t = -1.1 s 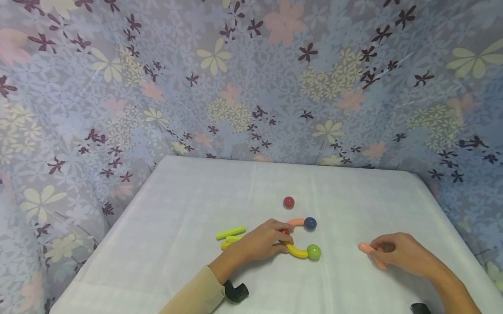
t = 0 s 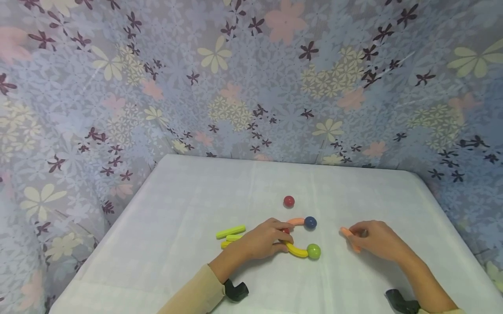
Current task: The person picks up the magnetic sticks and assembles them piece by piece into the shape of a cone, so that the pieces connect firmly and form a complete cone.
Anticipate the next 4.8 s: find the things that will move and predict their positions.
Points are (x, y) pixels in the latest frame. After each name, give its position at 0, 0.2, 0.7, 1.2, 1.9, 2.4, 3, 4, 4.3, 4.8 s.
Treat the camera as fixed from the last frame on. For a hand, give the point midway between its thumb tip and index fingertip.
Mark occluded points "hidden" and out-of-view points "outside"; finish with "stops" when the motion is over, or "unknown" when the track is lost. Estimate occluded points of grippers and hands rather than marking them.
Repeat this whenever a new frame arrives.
curved peach magnetic stick: (352, 238) (347, 237) (335, 234) (328, 233) (324, 234) (321, 234) (320, 235) (318, 237) (317, 238) (313, 240)
red magnetic ball: (286, 232) (286, 232) (286, 232) (286, 232) (286, 232) (286, 232) (286, 232) (282, 236) (281, 237) (277, 240)
straight lime green magnetic stick: (231, 232) (231, 232) (231, 232) (231, 232) (231, 232) (231, 232) (231, 232) (233, 230) (236, 229) (242, 213)
left hand: (297, 246) (297, 246) (297, 246) (297, 246) (297, 245) (296, 248) (289, 234) (250, 229) (251, 226) (257, 206)
right hand: (350, 234) (345, 233) (333, 231) (329, 231) (324, 230) (321, 230) (318, 229) (317, 231) (316, 233) (313, 229)

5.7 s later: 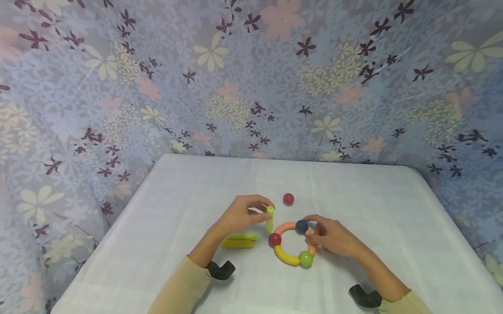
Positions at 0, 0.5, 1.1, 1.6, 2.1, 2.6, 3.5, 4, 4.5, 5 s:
curved peach magnetic stick: (312, 241) (311, 242) (312, 242) (314, 247) (314, 248) (314, 249) (309, 250) (308, 250) (301, 250) (299, 251)
curved peach magnetic stick: (285, 226) (285, 227) (286, 227) (292, 228) (295, 225) (295, 226) (298, 222) stops
curved yellow magnetic stick: (284, 257) (284, 259) (284, 259) (284, 258) (282, 252) (282, 252) (278, 241) (277, 239) (276, 230) (275, 228)
blue magnetic ball: (302, 227) (301, 228) (301, 228) (307, 230) (310, 230) (311, 231) (314, 232) (313, 233) stops
green magnetic ball: (306, 259) (305, 260) (305, 260) (305, 263) (300, 261) (299, 261) (290, 255) (289, 253) (282, 246) (280, 245)
red magnetic ball: (274, 240) (274, 241) (275, 242) (277, 240) (279, 232) (279, 232) (281, 223) (281, 222) (285, 217) (286, 217)
straight lime green magnetic stick: (270, 219) (275, 226) (276, 229) (279, 225) (281, 218) (282, 218) (285, 210) (285, 208) (288, 204) (289, 203)
straight lime green magnetic stick: (242, 236) (242, 236) (242, 236) (242, 236) (242, 236) (255, 235) (254, 230) (255, 223) (258, 222) (266, 221)
left hand: (278, 212) (284, 220) (285, 223) (280, 217) (262, 232) (261, 235) (262, 230) (265, 221) (267, 216) (272, 214)

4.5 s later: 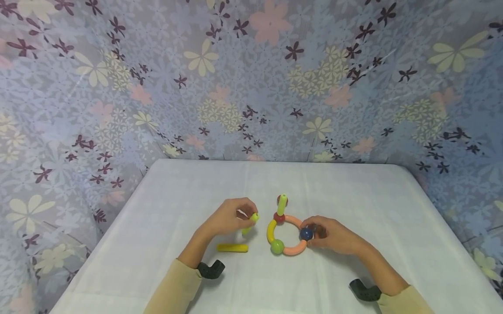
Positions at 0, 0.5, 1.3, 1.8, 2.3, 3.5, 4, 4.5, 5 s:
curved peach magnetic stick: (296, 250) (294, 251) (291, 251) (290, 251) (289, 250) (276, 248) (272, 248) (268, 248) (264, 248)
curved peach magnetic stick: (295, 221) (294, 221) (294, 221) (294, 221) (294, 221) (292, 223) (292, 225) (293, 231) (291, 236)
curved yellow magnetic stick: (270, 231) (269, 230) (272, 224) hidden hidden (270, 218) stops
blue magnetic ball: (307, 234) (305, 236) (303, 237) (303, 238) (303, 238) (294, 241) (291, 245) (287, 248) (282, 250)
green magnetic ball: (277, 247) (275, 246) (272, 244) (271, 244) (271, 244) (262, 236) (260, 235) (258, 233) (257, 232)
straight lime green magnetic stick: (251, 224) (258, 223) (270, 229) (271, 230) (272, 230) (263, 222) (261, 221) (259, 220) (256, 219)
left hand: (262, 218) (266, 216) (275, 222) (278, 225) (274, 222) (250, 244) stops
right hand: (309, 235) (309, 236) (307, 237) (306, 238) (305, 237) (299, 242) (297, 244) stops

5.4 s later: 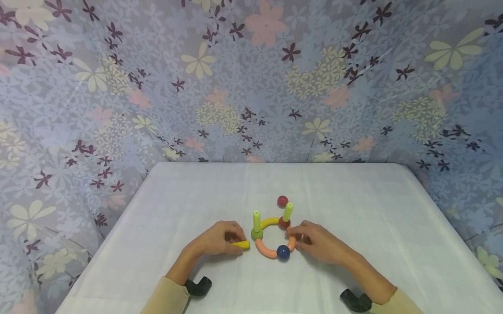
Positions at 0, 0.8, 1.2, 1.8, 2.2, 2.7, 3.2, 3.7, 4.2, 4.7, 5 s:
straight lime green magnetic stick: (257, 221) (260, 214) (261, 214) (261, 208) (261, 208) (261, 208) (261, 208) (261, 208) (261, 214) stops
straight yellow magnetic stick: (239, 245) (245, 241) (253, 234) (270, 232) (275, 236) (277, 238) stops
left hand: (251, 246) (257, 236) (262, 229) (276, 227) (281, 231) (283, 234) (284, 235) (262, 205) (268, 214) stops

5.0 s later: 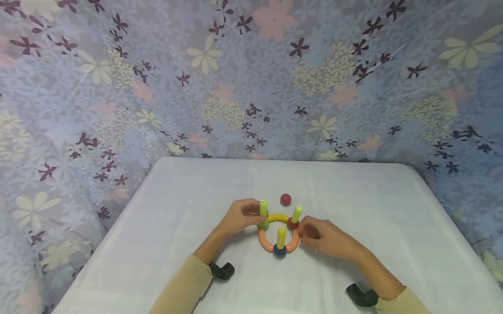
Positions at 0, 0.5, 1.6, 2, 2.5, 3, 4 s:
red magnetic ball: (285, 200) (285, 200) (284, 190) (273, 197) (272, 200) (273, 201) (280, 205)
straight lime green magnetic stick: (296, 215) (296, 215) (296, 215) (296, 215) (296, 215) (294, 214) (286, 215)
right hand: (305, 235) (301, 201) (289, 190) (280, 197) (286, 202) (299, 215) (296, 221)

